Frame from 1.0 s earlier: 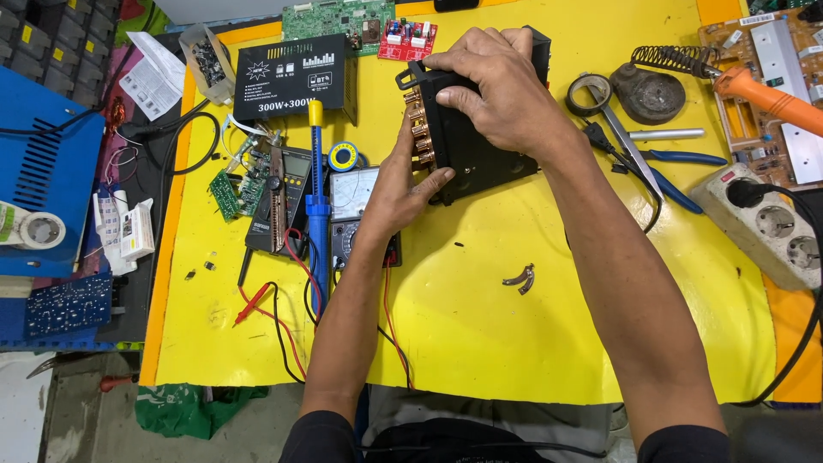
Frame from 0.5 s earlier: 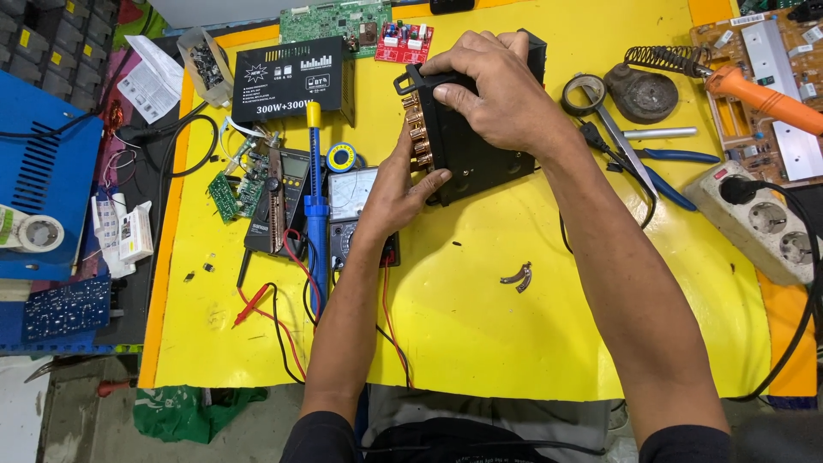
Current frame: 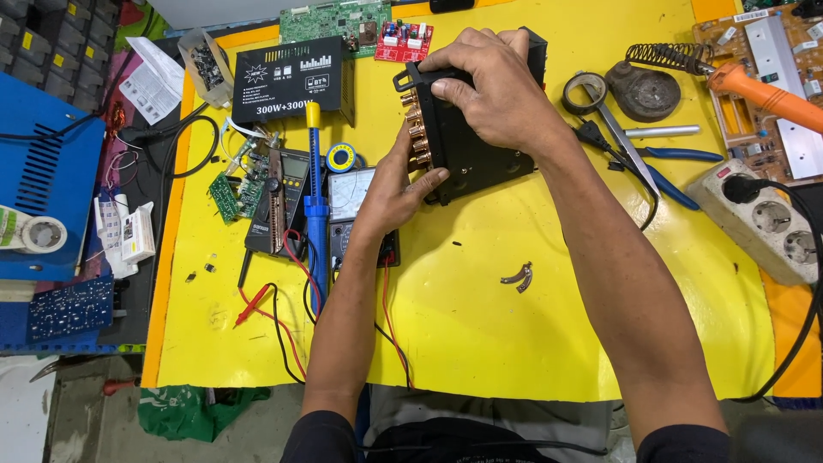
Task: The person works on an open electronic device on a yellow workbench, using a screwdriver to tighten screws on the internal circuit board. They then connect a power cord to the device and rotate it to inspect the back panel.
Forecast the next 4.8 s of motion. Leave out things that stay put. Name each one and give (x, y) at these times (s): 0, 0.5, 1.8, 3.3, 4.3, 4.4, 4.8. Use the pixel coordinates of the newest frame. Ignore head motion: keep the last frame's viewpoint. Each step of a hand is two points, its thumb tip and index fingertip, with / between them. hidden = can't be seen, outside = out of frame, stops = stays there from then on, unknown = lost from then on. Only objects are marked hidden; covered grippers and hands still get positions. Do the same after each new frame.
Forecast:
small curved metal piece: (513, 275) (513, 275) (513, 275) (504, 248) stops
left hand: (448, 166)/(422, 108) (449, 169)/(426, 110) (434, 104)/(443, 83) (434, 96)/(442, 87) stops
right hand: (436, 85)/(423, 66) (429, 99)/(424, 73) (430, 116)/(446, 71) (510, 248)/(505, 245) (498, 233)/(496, 229) (480, 198)/(474, 194) (438, 125)/(436, 118)

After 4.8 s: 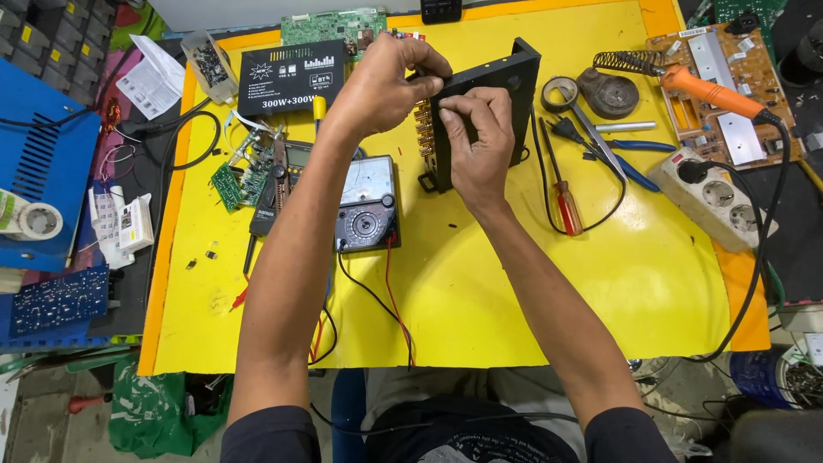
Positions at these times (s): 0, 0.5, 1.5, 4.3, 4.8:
black amplifier case: (486, 113) (477, 113) (489, 114) (464, 84) (462, 99)
red-handled screwdriver: (562, 188) (562, 188) (581, 178) (557, 174) (550, 185)
left hand: (442, 82)/(447, 74) (435, 72)/(439, 73) (442, 79)/(453, 67) (444, 32)/(444, 18) (443, 64)/(443, 40)
right hand: (447, 107)/(445, 101) (492, 195)/(494, 193) (591, 200)/(595, 179) (577, 178)/(581, 169) (610, 152)/(621, 151)

